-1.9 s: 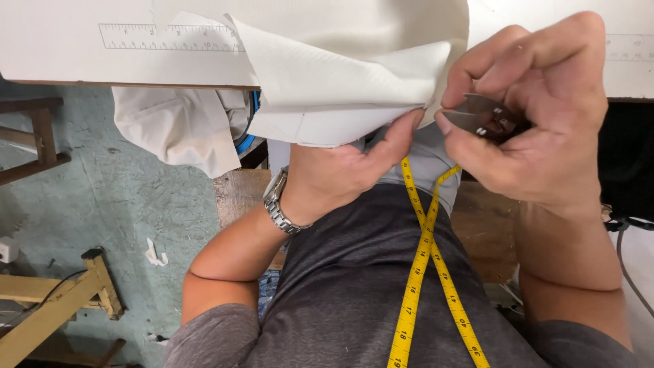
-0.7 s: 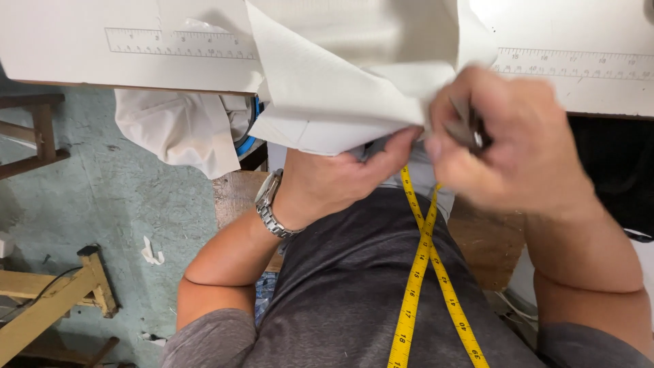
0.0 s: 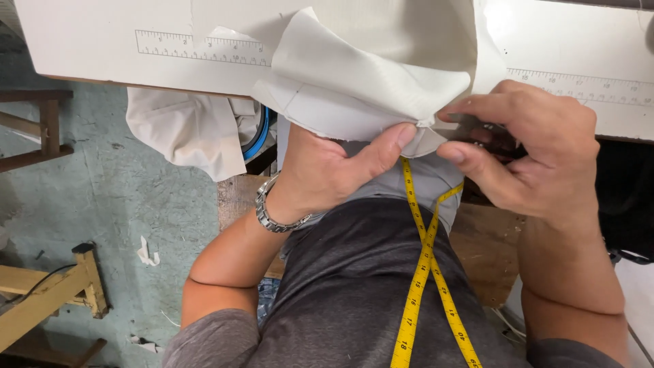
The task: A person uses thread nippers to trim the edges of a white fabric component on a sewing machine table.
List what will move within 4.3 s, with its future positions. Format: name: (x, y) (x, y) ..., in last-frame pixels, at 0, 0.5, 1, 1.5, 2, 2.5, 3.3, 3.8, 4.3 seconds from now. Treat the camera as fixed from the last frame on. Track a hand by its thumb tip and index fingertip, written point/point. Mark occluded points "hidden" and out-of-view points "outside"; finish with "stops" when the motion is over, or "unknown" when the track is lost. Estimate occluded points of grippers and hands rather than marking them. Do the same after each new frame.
white fabric garment piece: (383, 77) (381, 77) (382, 81) (379, 39) (447, 50) (477, 55) (471, 58) stops
black thread nippers: (480, 133) (473, 138) (480, 140) (461, 134) (575, 94) (478, 144) (470, 145) (472, 145) (487, 149)
left hand: (409, 137)/(408, 111) (412, 141)/(411, 116) (414, 140)/(410, 109) (389, 191)/(371, 160) (416, 107)/(411, 101) (444, 94)/(434, 93) (442, 95)/(429, 93) (441, 95)/(424, 95) (440, 96)/(423, 95)
right hand: (441, 149)/(456, 115) (431, 144)/(446, 127) (447, 135)/(452, 129) (432, 109)/(431, 107) (509, 94)/(546, 48) (452, 140)/(462, 120) (449, 137)/(457, 118) (448, 137)/(455, 122) (457, 141)/(464, 122)

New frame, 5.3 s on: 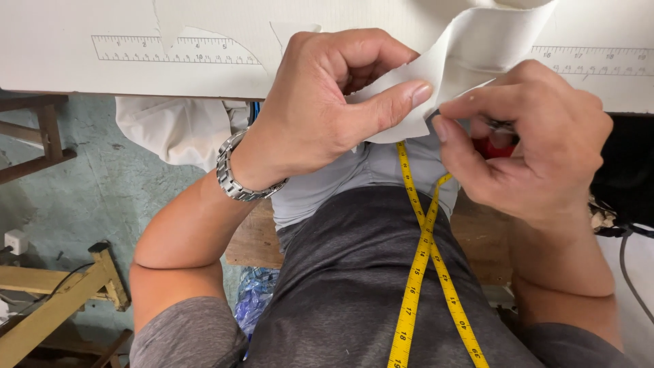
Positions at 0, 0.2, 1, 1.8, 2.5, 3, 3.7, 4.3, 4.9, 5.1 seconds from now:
white fabric garment piece: (460, 51) (462, 47) (467, 54) (462, 51) (460, 52) (450, 59) (348, 36) (358, 29) (359, 13) (359, 14)
black thread nippers: (493, 125) (473, 125) (477, 132) (490, 121) (464, 123) (491, 123) (449, 158) (508, 119) (478, 88) (478, 88)
left hand: (426, 89)/(418, 89) (429, 91)/(419, 88) (436, 93)/(426, 90) (432, 87)/(425, 83) (434, 89)/(427, 85) (427, 92)/(414, 89) (349, 102)/(357, 85) (408, 99)/(407, 69) (413, 81)/(411, 58) (414, 80)/(411, 56)
right hand: (443, 107)/(457, 108) (451, 93)/(457, 113) (460, 104)/(460, 111) (444, 134)/(457, 89) (432, 124)/(451, 102) (456, 127)/(480, 90) (441, 95)/(434, 82) (466, 100)/(469, 83) (440, 71)/(450, 64) (439, 71)/(450, 63)

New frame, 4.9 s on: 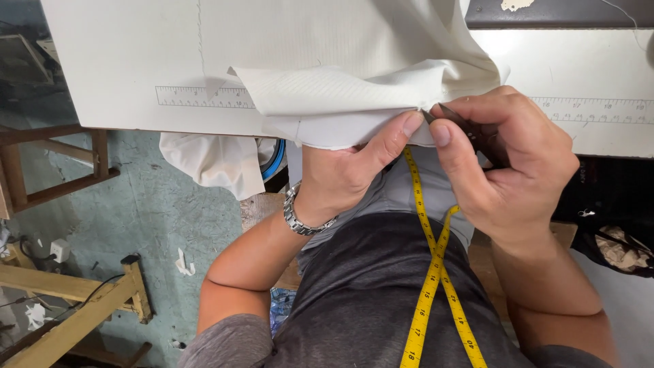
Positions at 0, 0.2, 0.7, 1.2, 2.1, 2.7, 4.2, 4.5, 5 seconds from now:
white fabric garment piece: (368, 72) (369, 72) (368, 73) (366, 78) (370, 77) (368, 80) (365, 88) (366, 90) (379, 88)
black thread nippers: (473, 133) (473, 133) (483, 127) (481, 133) (484, 119) (467, 121) (515, 129) (479, 130) (503, 108)
left hand: (415, 126)/(414, 106) (415, 126)/(414, 105) (414, 128)/(413, 105) (416, 134)/(413, 116) (414, 132)/(416, 107) (413, 131)/(417, 105) (409, 135)/(413, 113) (400, 144)/(412, 127) (417, 133)/(419, 115)
right hand: (438, 119)/(448, 112) (438, 118)/(448, 111) (454, 118)/(466, 111) (441, 119)/(457, 110) (435, 125)/(458, 93) (425, 124)/(450, 94) (434, 127)/(471, 86) (445, 104)/(441, 112) (454, 109)/(448, 106)

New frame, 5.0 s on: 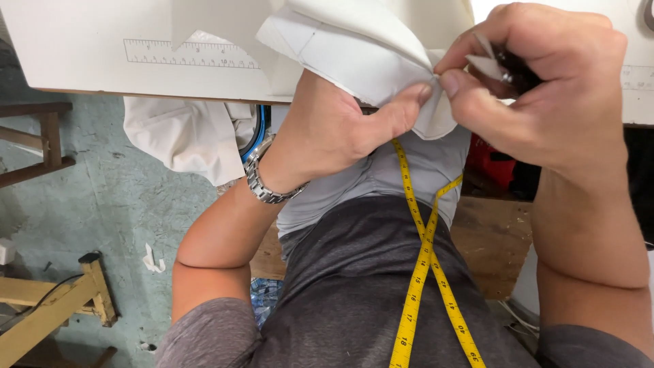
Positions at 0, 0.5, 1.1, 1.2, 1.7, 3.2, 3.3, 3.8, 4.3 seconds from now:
white fabric garment piece: (383, 46) (390, 32) (438, 38) (430, 47) (450, 55) (450, 60) (452, 62) (451, 64) (448, 65)
black thread nippers: (508, 70) (508, 103) (516, 177) (475, 193) (488, 135) (487, 144) (487, 143) (482, 143) (488, 147)
left hand: (427, 90)/(428, 72) (413, 70)/(411, 68) (375, 36)/(383, 33) (377, 65)/(389, 72) (432, 106)/(422, 90) (436, 104)/(446, 45) stops
right hand: (457, 72)/(452, 68) (433, 137)/(446, 64) (462, 206)/(447, 153) (437, 208)/(407, 158) (478, 125)/(457, 116) (460, 124)/(457, 114) (457, 125)/(456, 116) (451, 124)/(452, 116) (460, 128)/(458, 119)

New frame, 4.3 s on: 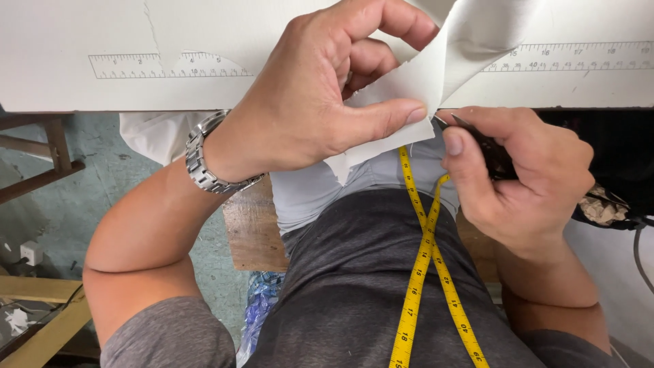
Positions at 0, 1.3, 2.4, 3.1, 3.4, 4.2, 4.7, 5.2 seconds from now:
white fabric garment piece: (434, 61) (433, 73) (438, 73) (441, 67) (439, 68) (435, 67) (333, 21) (306, 60)
black thread nippers: (485, 146) (457, 116) (578, 132) (529, 127) (559, 115) (625, 93) (433, 136) (456, 169)
left hand: (423, 110)/(427, 42) (429, 114)/(437, 49) (435, 110)/(448, 48) (438, 115)/(448, 44) (429, 112)/(440, 38) (407, 116)/(413, 36) (260, 74)/(265, 71) (329, 125)/(352, 105)
right hand: (454, 126)/(452, 115) (453, 107)/(456, 105) (465, 118)/(518, 141) (462, 117)/(517, 145) (460, 112)/(513, 111) (537, 71)/(556, 79) (396, 99)/(410, 76) (417, 133)/(426, 114)

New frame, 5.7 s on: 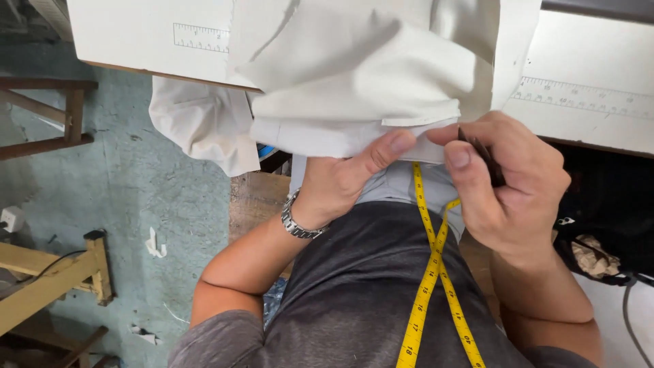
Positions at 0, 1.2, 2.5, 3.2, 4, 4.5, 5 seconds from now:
white fabric garment piece: (378, 77) (394, 42) (454, 58) (452, 59) (449, 81) (412, 75) (391, 62)
black thread nippers: (485, 160) (518, 125) (503, 134) (474, 140) (551, 119) (623, 110) (470, 119)
left hand: (405, 140)/(400, 106) (419, 198)/(413, 156) (427, 106)/(429, 73) (429, 104)/(429, 71) (420, 111)/(425, 55) (359, 104)/(337, 110) (350, 104)/(361, 36)
right hand: (455, 145)/(439, 137) (482, 106)/(487, 109) (480, 119)/(485, 115) (445, 123)/(461, 121) (499, 107)/(525, 109) (540, 71)/(563, 55) (416, 105)/(417, 114)

